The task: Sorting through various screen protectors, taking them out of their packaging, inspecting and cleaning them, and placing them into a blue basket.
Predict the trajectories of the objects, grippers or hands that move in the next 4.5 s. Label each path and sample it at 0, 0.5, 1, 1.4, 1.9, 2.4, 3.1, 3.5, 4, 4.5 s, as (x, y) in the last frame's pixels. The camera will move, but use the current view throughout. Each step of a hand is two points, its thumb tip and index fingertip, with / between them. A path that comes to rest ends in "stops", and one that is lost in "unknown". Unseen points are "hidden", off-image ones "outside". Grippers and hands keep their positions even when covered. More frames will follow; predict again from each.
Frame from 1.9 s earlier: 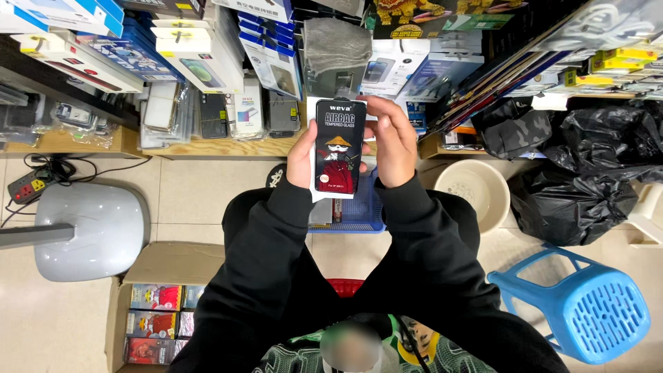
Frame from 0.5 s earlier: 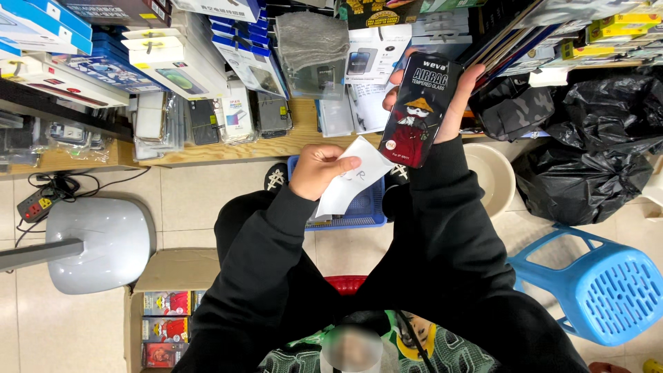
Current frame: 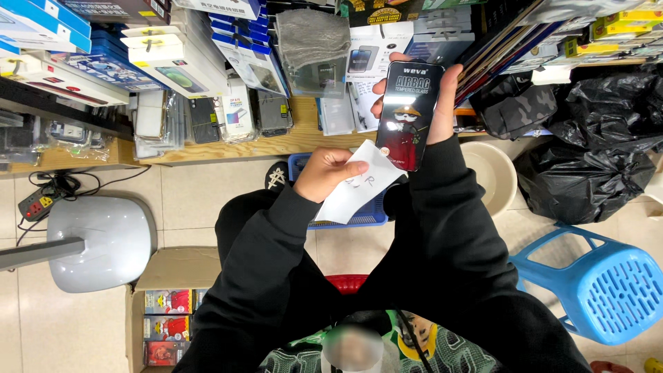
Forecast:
black and red printed screen protector: (408, 115) (365, 109) hidden hidden hidden hidden hidden hidden hidden hidden
white sleeve with thin XR 11 writing: (358, 183) (355, 175) (337, 157) (321, 136) (325, 114) (328, 115) (317, 111) (324, 115) (333, 117) (329, 113)
left hand: (367, 166)/(354, 178) (355, 149)/(354, 153) (334, 131)/(333, 140) (306, 114)/(308, 117) (310, 119)/(295, 107) (316, 122)/(298, 114) (289, 115)/(280, 91) (286, 116)/(284, 92) (322, 123)/(301, 116) (307, 114)/(297, 108)
right hand: (458, 69)/(394, 60) (398, 80)/(351, 76) (345, 116)/(333, 116) (329, 143)/(328, 133) (337, 113)/(353, 106) (332, 120)/(362, 116) (350, 110)/(359, 89) (347, 113)/(347, 105) (330, 123)/(359, 107) (346, 109)/(354, 104)

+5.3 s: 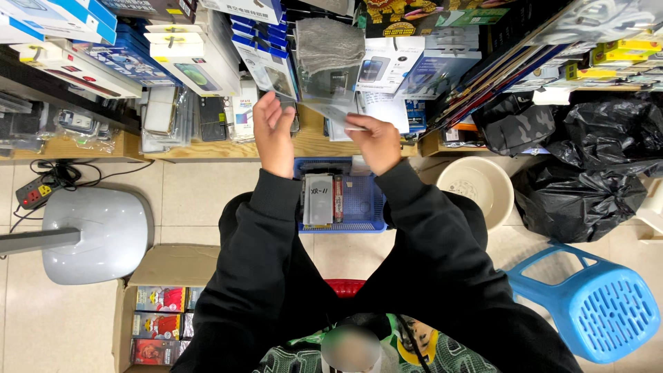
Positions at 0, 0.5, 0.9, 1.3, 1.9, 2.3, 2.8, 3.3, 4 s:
white sleeve with thin XR 11 writing: (331, 110) (343, 117) stops
white sleeve with bold XR-11 writing: (318, 199) (318, 199) (318, 199) (318, 199) (317, 189) (339, 186) (344, 114) (343, 114) (330, 118)
left hand: (290, 109)/(270, 93) (300, 116)/(296, 104) (315, 120)/(312, 108) (397, 228)/(402, 210) (416, 237)/(400, 223) (415, 214)/(396, 206) (310, 104)/(307, 95) (268, 122)/(264, 126) (291, 97)/(330, 86)
right hand: (346, 128)/(346, 117) (341, 143)/(340, 128) (348, 146)/(346, 133) (336, 176)/(338, 169) (324, 177)/(327, 178) (330, 165)/(333, 171) (344, 126)/(341, 127) (345, 129)/(339, 138) (334, 143)/(333, 146)

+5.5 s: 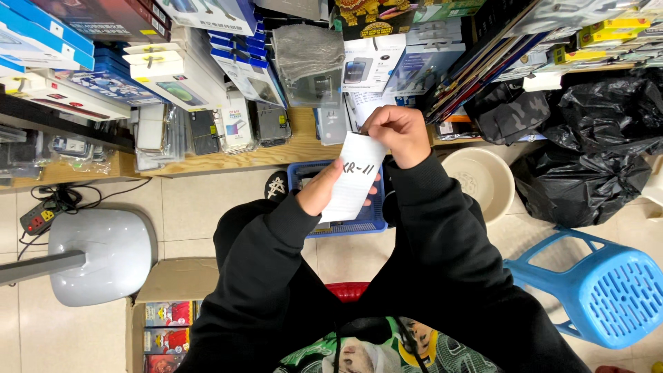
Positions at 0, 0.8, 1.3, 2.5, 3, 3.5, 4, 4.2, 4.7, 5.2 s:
white sleeve with bold XR-11 writing: (353, 178) (364, 202) (346, 221) (288, 197) (314, 212) (304, 201) (317, 210) (323, 213) (312, 209) (312, 205)
black and red printed screen protector: (362, 133) (416, 117) (359, 168) (287, 132) (328, 162) (305, 142) (331, 159) (340, 163) (328, 159) (314, 153)
left hand: (342, 158)/(375, 166) (357, 193)/(391, 195) (335, 155)/(380, 165) (253, 127)/(306, 115) (303, 155)/(340, 145) (280, 135)/(320, 123) (305, 148)/(321, 141) (315, 146)/(356, 159) (302, 142)/(344, 140) (291, 135)/(328, 127)
right hand: (369, 131)/(372, 133) (475, 71)/(434, 65) (380, 110)/(346, 113) (299, 224)/(274, 190) (335, 188)/(311, 146) (315, 220)/(288, 176) (331, 188)/(307, 142) (348, 173)/(330, 123) (353, 157)/(349, 104) (342, 191)/(325, 132)

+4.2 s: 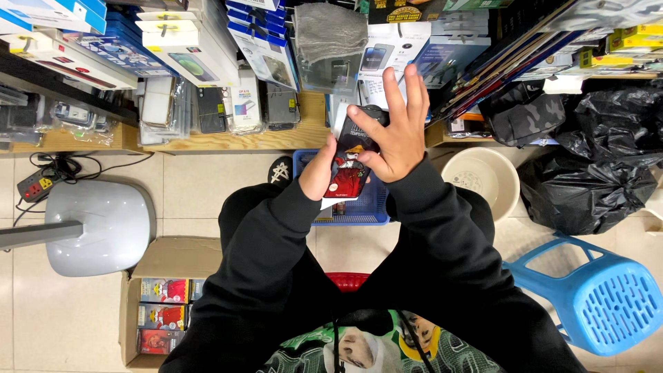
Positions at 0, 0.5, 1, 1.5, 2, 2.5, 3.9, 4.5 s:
white sleeve with bold XR-11 writing: (331, 201) (322, 195) (322, 192) (300, 173) (297, 168) (304, 164) (340, 149) (355, 146)
black and red printed screen protector: (353, 151) (343, 146) (328, 139) (282, 113) (293, 114) (284, 112) (351, 139) (369, 141)
left hand: (330, 132)/(369, 148) (318, 126)/(360, 128) (306, 119)/(344, 113) (253, 98)/(296, 85) (268, 107)/(302, 88) (248, 101)/(294, 80) (361, 169)/(342, 97) (374, 186)/(357, 107)
right hand: (364, 161)/(350, 108) (372, 145)/(372, 89) (357, 179)/(346, 116) (334, 203)/(312, 152) (320, 212)/(300, 171) (337, 189)/(324, 142) (373, 169)/(350, 122) (394, 138)/(369, 92)

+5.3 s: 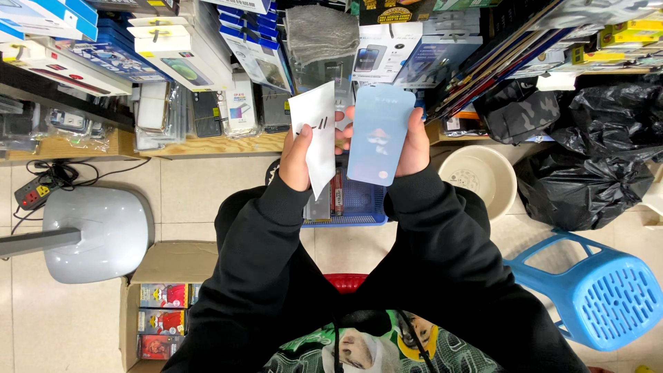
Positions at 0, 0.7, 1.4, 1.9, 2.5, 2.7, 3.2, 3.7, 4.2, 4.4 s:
white sleeve with bold XR-11 writing: (315, 135) (320, 135) (343, 125) (332, 195) (293, 186) (302, 193) (323, 202) (321, 201) (332, 198) (337, 192)
black and red printed screen protector: (379, 135) (371, 136) (356, 118) (342, 143) (297, 121) (312, 128) (341, 151) (334, 148) (362, 171) (369, 172)
left hand: (308, 122)/(332, 110) (308, 122)/(337, 103) (349, 140)/(349, 101) (309, 140)/(319, 123) (265, 116)/(316, 107) (275, 120)/(323, 106) (316, 135)/(363, 138) (304, 122)/(359, 136) (340, 146)/(377, 152) (344, 145)/(368, 150)
right hand: (414, 116)/(357, 107) (405, 105)/(346, 105) (351, 139)/(370, 86) (361, 148)/(365, 92) (308, 221)/(283, 183) (314, 212)/(289, 173) (397, 112)/(389, 76) (381, 109)/(388, 83) (398, 154)/(346, 115) (405, 162)/(344, 124)

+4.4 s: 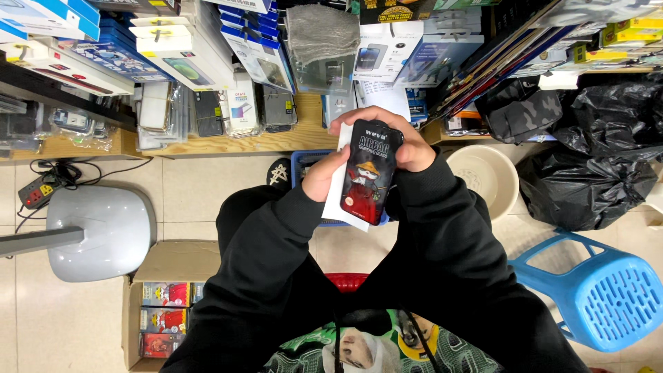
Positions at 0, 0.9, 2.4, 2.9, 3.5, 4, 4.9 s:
white sleeve with bold XR-11 writing: (338, 192) (365, 185) (317, 113) (339, 119) (332, 112) (319, 103) (341, 127)
black and red printed screen protector: (370, 171) (426, 110) hidden hidden hidden hidden hidden
left hand: (345, 145)/(369, 149) (372, 179)/(372, 178) (301, 111)/(286, 101) (333, 123)/(297, 112) (305, 113)/(293, 108) (294, 110)/(267, 83) (331, 126)/(317, 127)
right hand: (406, 161)/(345, 123) (482, 72)/(427, 54) (346, 139)/(348, 132) (344, 124)/(381, 113) (360, 108)/(368, 107) (336, 144)/(367, 75) (341, 124)/(376, 122)

